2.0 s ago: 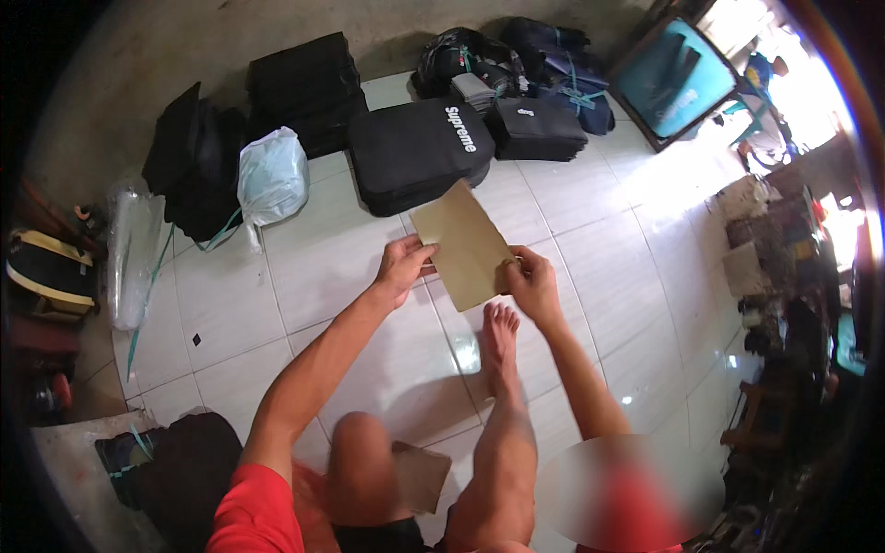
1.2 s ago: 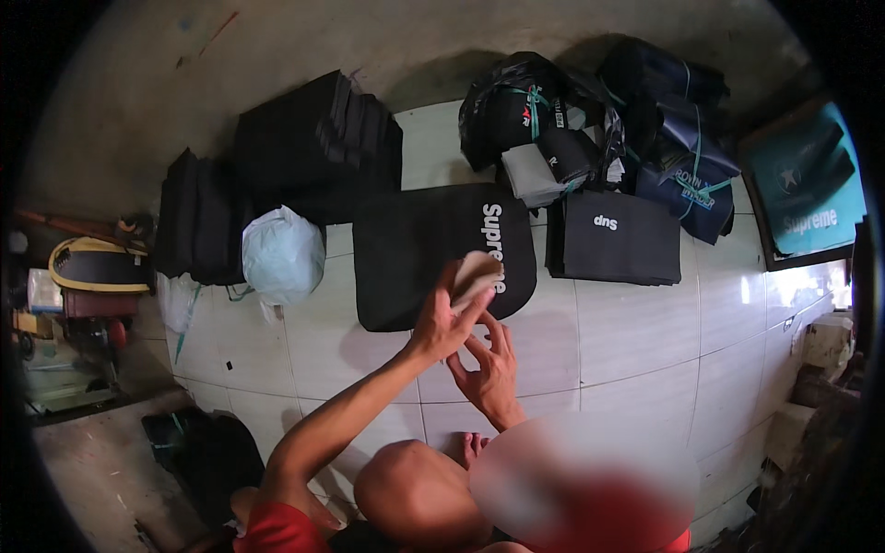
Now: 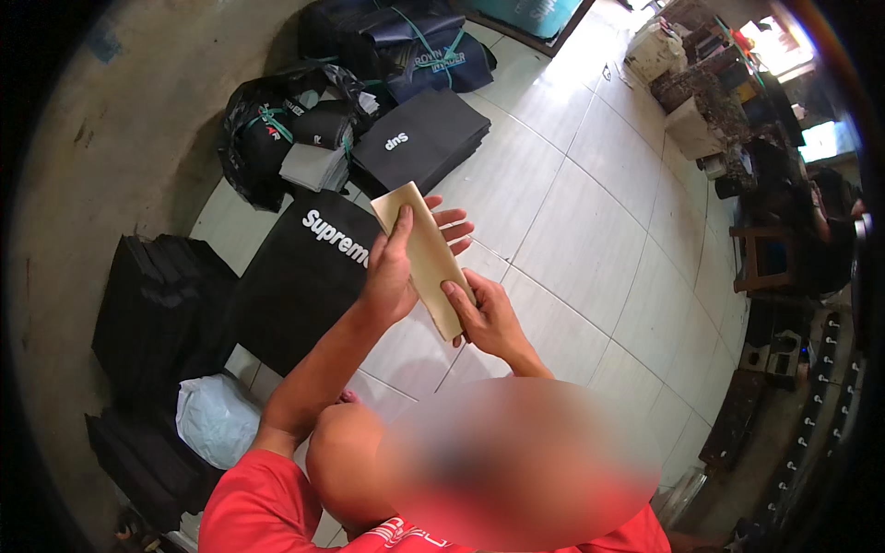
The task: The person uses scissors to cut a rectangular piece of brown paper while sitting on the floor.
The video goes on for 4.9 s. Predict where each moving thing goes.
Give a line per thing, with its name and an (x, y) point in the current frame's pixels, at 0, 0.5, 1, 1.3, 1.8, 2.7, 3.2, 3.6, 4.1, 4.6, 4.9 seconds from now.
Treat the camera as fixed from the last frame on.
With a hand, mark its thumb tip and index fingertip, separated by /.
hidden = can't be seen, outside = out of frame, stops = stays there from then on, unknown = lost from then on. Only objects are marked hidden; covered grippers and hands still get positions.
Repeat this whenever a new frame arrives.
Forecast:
rectangular brown paper piece: (426, 261) (371, 293) (367, 310) (337, 299) (338, 255) (350, 259) (345, 255) (340, 258) (350, 255) (358, 252) (354, 210)
left hand: (409, 206)/(437, 197) (353, 234)/(363, 240) (347, 253)/(351, 257) (307, 244)/(316, 246) (321, 222)/(308, 222) (357, 266)/(319, 218) (372, 280)/(318, 216) (371, 278)/(317, 216) (379, 283)/(316, 214) (389, 276)/(328, 210) (362, 245)/(291, 203)
right hand: (449, 283)/(441, 295) (398, 305)/(400, 319) (361, 276)/(372, 284) (377, 310)/(389, 322) (369, 264)/(382, 271) (391, 269)/(394, 266) (376, 271)/(379, 241) (340, 309)/(338, 235) (392, 329)/(385, 270) (389, 273)/(402, 261) (387, 239)/(401, 239)

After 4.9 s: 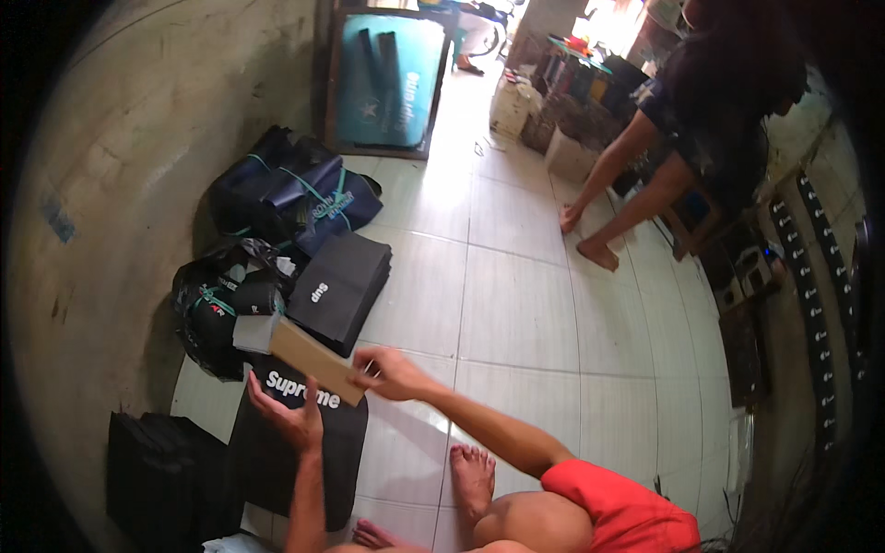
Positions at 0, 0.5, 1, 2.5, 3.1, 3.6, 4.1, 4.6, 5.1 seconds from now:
rectangular brown paper piece: (315, 359) (613, 422) (614, 471) (608, 469) (611, 471) (614, 481) (624, 472) (623, 485) (631, 480)
black-handled scissors: hidden (686, 501) (686, 501) (721, 526) (716, 525) (696, 527) (693, 523) (675, 527) (688, 525)
left hand: (332, 388)/(260, 367) (611, 389)/(616, 380) (627, 446)/(632, 457) (618, 439)/(618, 451) (624, 441)/(619, 451) (623, 452)/(617, 473) (627, 447)/(625, 472) (636, 461)/(632, 478) (639, 454)/(634, 474)
right hand: (352, 377)/(364, 373) (627, 467)/(621, 465) (639, 533)/(644, 528) outside outside outside/(599, 552) outside/(599, 548) outside/(593, 547) outside/(598, 548)

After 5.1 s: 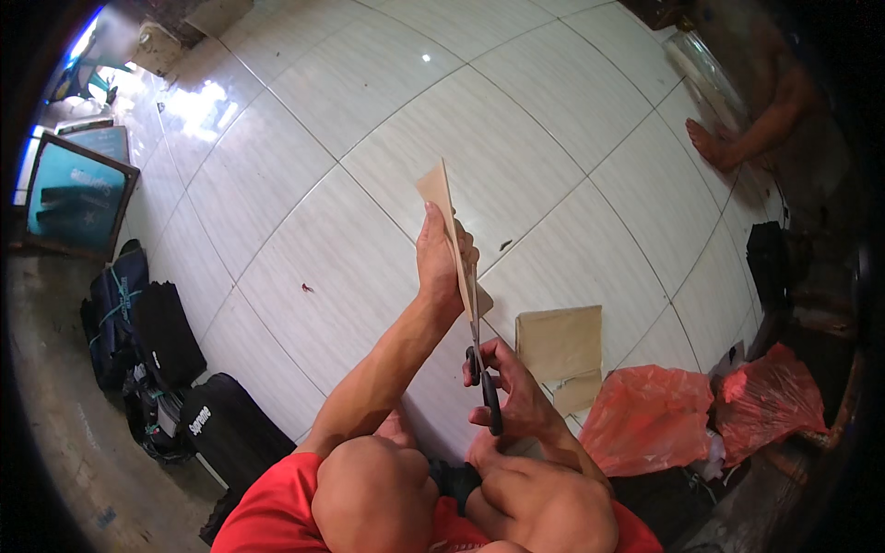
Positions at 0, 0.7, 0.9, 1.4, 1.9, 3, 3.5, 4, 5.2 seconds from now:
rectangular brown paper piece: (454, 238) (455, 249) (449, 246) (456, 252) (459, 257) (470, 264) (473, 267) (477, 277) (481, 279)
black-handled scissors: (477, 348) (478, 355) (477, 354) (478, 356) (482, 356) (485, 351) (487, 348) (492, 346) (494, 336)
left hand: (428, 201)/(451, 226) (429, 214)/(450, 231) (422, 211)/(443, 228) (425, 216)/(452, 237) (429, 220)/(454, 242) (440, 234)/(468, 255) (442, 236)/(473, 254) (446, 240)/(479, 258) (454, 247)/(489, 262)
right hand: (462, 421)/(472, 366) (465, 408)/(478, 373) (465, 398)/(478, 377) (467, 391)/(479, 377) (471, 392)/(482, 379) (485, 384)/(483, 373) (494, 383)/(479, 368) (499, 380)/(484, 366) (501, 374)/(488, 359)

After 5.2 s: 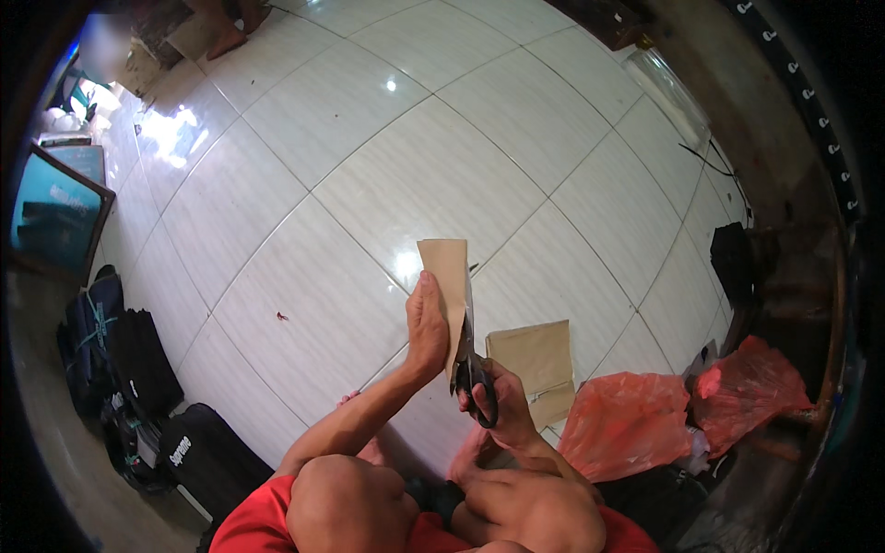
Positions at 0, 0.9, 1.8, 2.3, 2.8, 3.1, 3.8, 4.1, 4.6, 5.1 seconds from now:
rectangular brown paper piece: (452, 301) (461, 308) (463, 319) (450, 306) (476, 332) (457, 343) (623, 346) stops
black-handled scissors: (467, 353) (476, 354) (558, 310) (518, 291) stops
brown paper sheets: (531, 358) (531, 358) (531, 358) (531, 358) (531, 358) (531, 358) (560, 352) (553, 354) (556, 360) (555, 351)
left hand: (425, 272)/(458, 285) (438, 278)/(465, 296) (442, 286)/(462, 303) (429, 277)/(442, 296) (480, 299)/(503, 310) (471, 321)/(484, 318) (488, 356)/(490, 331) (486, 358)/(490, 342) (496, 348)/(495, 342) (501, 343)/(505, 340)
right hand: (477, 388)/(463, 376) (475, 381)/(462, 368) (542, 324)/(528, 329) (523, 306)/(538, 283) (485, 330)/(476, 317) (461, 356)/(460, 340) (556, 351)/(577, 338) (553, 356)/(572, 339) (558, 379)/(565, 365) (557, 371)/(562, 356)

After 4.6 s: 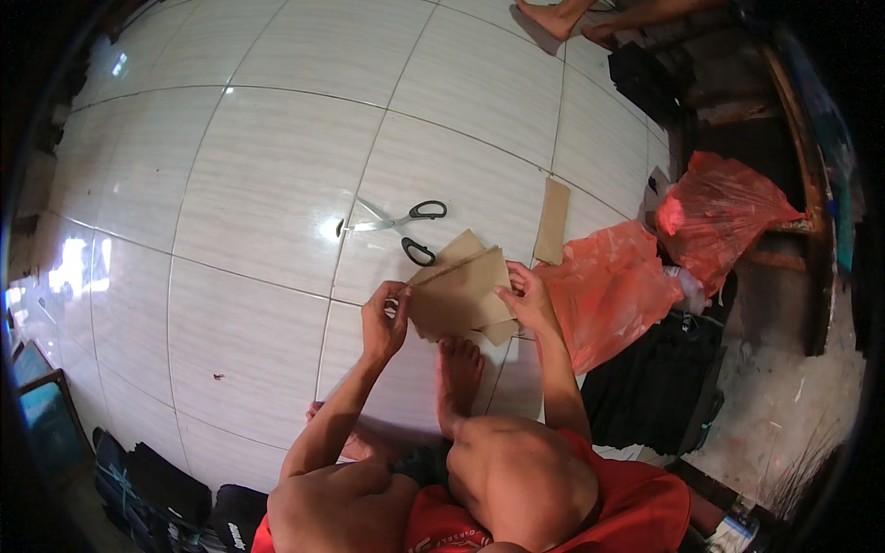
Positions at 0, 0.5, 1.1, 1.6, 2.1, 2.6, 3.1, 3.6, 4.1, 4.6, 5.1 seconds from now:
brown paper sheets: (458, 293) (449, 287) (434, 289) (375, 283) (345, 311) (300, 314) (302, 304) (283, 321) (274, 337) (269, 350) (255, 349)
single brown paper sheet: hidden hidden (482, 301) (461, 288) (441, 298) stops
left hand: (410, 293)/(407, 288) (409, 288)/(416, 280) (400, 279)/(410, 280) (339, 272)/(356, 276) (322, 296)/(332, 286) (311, 307)/(316, 287) (296, 289)/(309, 278) (321, 291)/(321, 277) (334, 287)/(318, 263) (296, 278)/(289, 263) (261, 300)/(274, 278)
right hand: (497, 287)/(498, 268) (490, 282)/(489, 262) (487, 281)/(488, 271) (503, 269)/(507, 263) (395, 280)/(393, 270) (365, 286)/(352, 280) (385, 279)/(361, 273) (344, 343)/(337, 265) (339, 357)/(339, 269) (360, 364)/(331, 331) (361, 309)/(360, 292)

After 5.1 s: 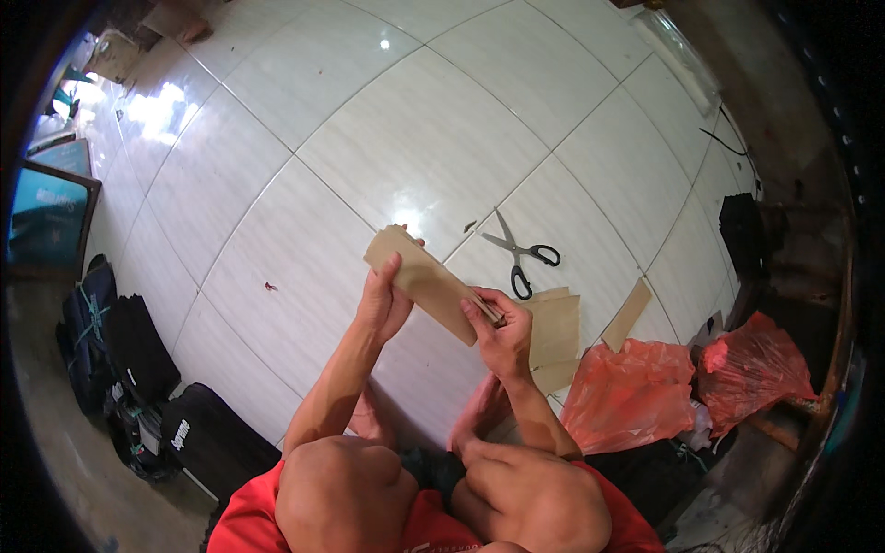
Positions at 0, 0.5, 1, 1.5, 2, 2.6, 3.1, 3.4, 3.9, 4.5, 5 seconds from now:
brown paper sheets: (430, 285) (431, 287) (439, 294) (451, 287) (471, 282) (487, 289) (465, 325) (491, 308) (468, 318) (474, 351) (500, 326)
left hand: (387, 245)/(399, 234) (408, 241)/(419, 232) (427, 243)/(445, 243) (431, 258)/(444, 269) (466, 296)/(457, 305) (475, 284)/(473, 283) (469, 259)/(452, 285) (473, 287)/(464, 308) (478, 267)/(473, 268) (485, 310)/(469, 322) (488, 345)/(479, 357)
right hand: (466, 304)/(472, 289) (463, 311)/(462, 303) (454, 297)/(456, 293) (469, 281)/(464, 286) (490, 225)/(483, 237) (508, 230)/(507, 247) (482, 260)/(486, 276) (525, 238)/(525, 259) (508, 239)/(516, 257) (478, 268)/(502, 289) (508, 239)/(530, 261)

